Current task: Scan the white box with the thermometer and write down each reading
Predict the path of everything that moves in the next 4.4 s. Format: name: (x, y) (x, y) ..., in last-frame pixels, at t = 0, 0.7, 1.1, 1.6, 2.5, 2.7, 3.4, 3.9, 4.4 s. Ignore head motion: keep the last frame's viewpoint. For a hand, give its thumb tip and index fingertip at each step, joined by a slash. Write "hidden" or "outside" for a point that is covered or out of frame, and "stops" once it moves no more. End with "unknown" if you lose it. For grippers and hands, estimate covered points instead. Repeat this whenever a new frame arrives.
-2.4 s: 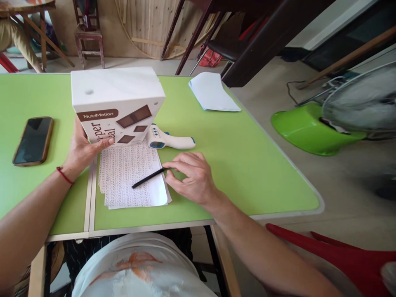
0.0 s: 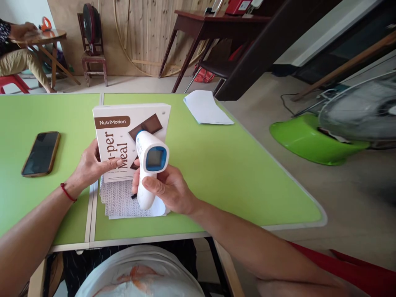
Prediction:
white NutriMotion box: (130, 142) (130, 142) (131, 143) (131, 143) (112, 122) (119, 126) (125, 134) (128, 132) (128, 132)
white and blue infrared thermometer: (150, 163) (150, 164) (150, 164) (150, 164) (166, 148) (162, 155) (163, 157) (168, 158) (168, 158)
black pen: (134, 196) (134, 196) (134, 196) (134, 196) (134, 196) (134, 196) (134, 196) (153, 180) (180, 175)
left hand: (125, 162)/(115, 147) (126, 163)/(116, 147) (125, 162)/(116, 147) (126, 168)/(117, 148) (113, 151)/(98, 130) (116, 157)/(103, 129) (120, 163)/(103, 129) (137, 186)/(140, 183) (147, 212)/(146, 199)
right hand: (141, 183)/(137, 172) (142, 183)/(140, 174) (141, 185)/(139, 174) (142, 186)/(141, 175) (167, 162)/(165, 143) (165, 165)/(159, 149) (168, 164)/(163, 155) (176, 176)/(173, 182) (165, 179)/(166, 178)

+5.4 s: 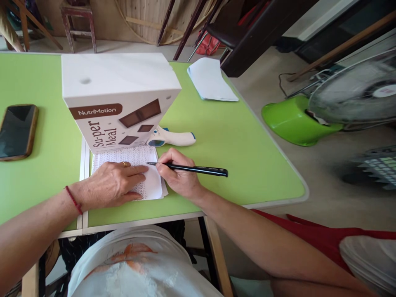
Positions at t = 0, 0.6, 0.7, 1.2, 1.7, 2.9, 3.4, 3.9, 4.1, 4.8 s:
white NutriMotion box: (120, 103) (120, 103) (120, 103) (120, 103) (120, 103) (120, 103) (120, 103) (119, 102) (118, 103) (129, 122)
white and blue infrared thermometer: (169, 138) (169, 138) (169, 138) (169, 138) (169, 138) (169, 138) (169, 138) (162, 137) (159, 136) hidden
black pen: (188, 168) (189, 168) (190, 167) (190, 167) (192, 167) (202, 168) (157, 171) stops
left hand: (140, 193)/(142, 180) (140, 193)/(143, 179) (139, 193)/(143, 179) (140, 193)/(143, 179) (139, 193)/(142, 179) (140, 202)/(141, 180) (141, 194)/(134, 177) (120, 147)/(113, 125) (116, 140)/(101, 114) (119, 142)/(107, 124)
right hand: (159, 164)/(164, 169) (160, 163)/(164, 168) (160, 164)/(165, 169) (161, 162)/(165, 167) (162, 162)/(167, 168) (166, 161)/(170, 163) (180, 164)/(178, 172) (173, 145)/(164, 132) (166, 147)/(161, 138) (156, 167)/(153, 162)

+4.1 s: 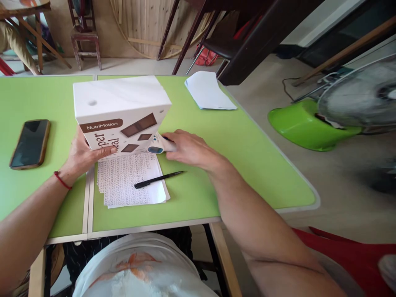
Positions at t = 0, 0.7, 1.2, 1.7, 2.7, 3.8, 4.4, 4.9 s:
white NutriMotion box: (122, 116) (132, 133) (131, 132) (131, 132) (131, 133) (102, 104) (114, 111) (111, 106)
white and blue infrared thermometer: (161, 144) (166, 151) (157, 153) (156, 154) (156, 155) (168, 131) (161, 138) (167, 139)
left hand: (121, 148)/(107, 126) (123, 150)/(112, 134) (125, 151)/(115, 134) (126, 152)/(118, 134) (126, 153)/(118, 133) (104, 138)/(89, 113) (111, 141)/(97, 117) unknown
right hand: (169, 155)/(163, 146) (155, 173)/(154, 169) (148, 174)/(145, 170) (146, 173)/(144, 172) (146, 174)/(145, 174) (164, 147)/(165, 129) (160, 148)/(159, 134) (169, 164)/(169, 165)

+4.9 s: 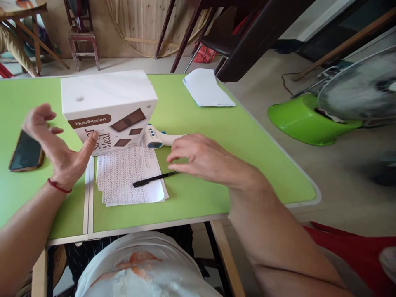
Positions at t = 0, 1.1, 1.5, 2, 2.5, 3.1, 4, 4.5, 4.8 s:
black pen: (156, 177) (194, 171) (189, 171) (189, 172) (191, 172) stops
right hand: (167, 163)/(168, 164) (160, 167)/(164, 166) (159, 168)/(164, 174) (158, 169)/(164, 174) (160, 168)/(165, 173) stops

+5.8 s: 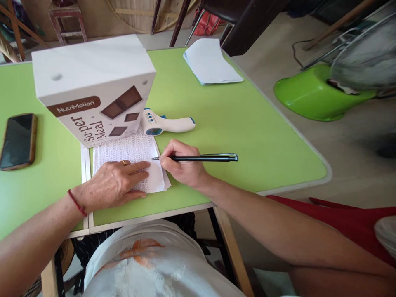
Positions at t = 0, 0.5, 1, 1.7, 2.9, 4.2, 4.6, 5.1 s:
white NutriMotion box: (95, 92) (95, 92) (99, 93) (102, 97) (123, 123) (122, 123) stops
white and blue infrared thermometer: (166, 124) (166, 124) (166, 124) (154, 125) (149, 144) (145, 146) (144, 145) hidden
black pen: (195, 158) (176, 168) (147, 168) (132, 180) stops
left hand: (146, 194)/(144, 178) (140, 178)/(135, 173) (117, 154)/(109, 134) (106, 134)/(84, 109) (113, 142)/(99, 122) (113, 144)/(103, 122) (116, 151)/(106, 124) (115, 148)/(103, 123)
right hand: (162, 157)/(169, 162) (168, 148)/(165, 150) (166, 155)/(156, 154) (163, 135)/(158, 123) (146, 165)/(140, 158) (143, 167)/(140, 159) (142, 167)/(139, 157) (142, 172)/(139, 159)

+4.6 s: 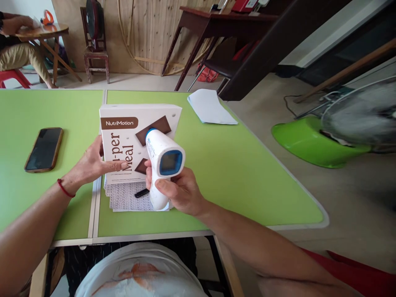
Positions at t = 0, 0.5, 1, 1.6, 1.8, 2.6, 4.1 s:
white NutriMotion box: (138, 144) (138, 142) (121, 119) (124, 122) stops
white and blue infrared thermometer: (163, 163) (166, 163) (176, 131) (164, 149) (167, 149) stops
black pen: (142, 193) (142, 193) (142, 193) (142, 193) (142, 193) (195, 164) (192, 177)
left hand: (130, 166)/(123, 143) (130, 163)/(121, 141) (118, 149)/(104, 126) (115, 145)/(104, 125) (109, 142)/(85, 115) (149, 206)/(154, 192) (149, 204)/(153, 193)
right hand: (153, 183)/(150, 175) (152, 187)/(149, 176) (163, 160)/(166, 139) (167, 158)/(163, 148) (169, 162)/(166, 160) (170, 169)/(171, 167) (166, 176)/(169, 180)

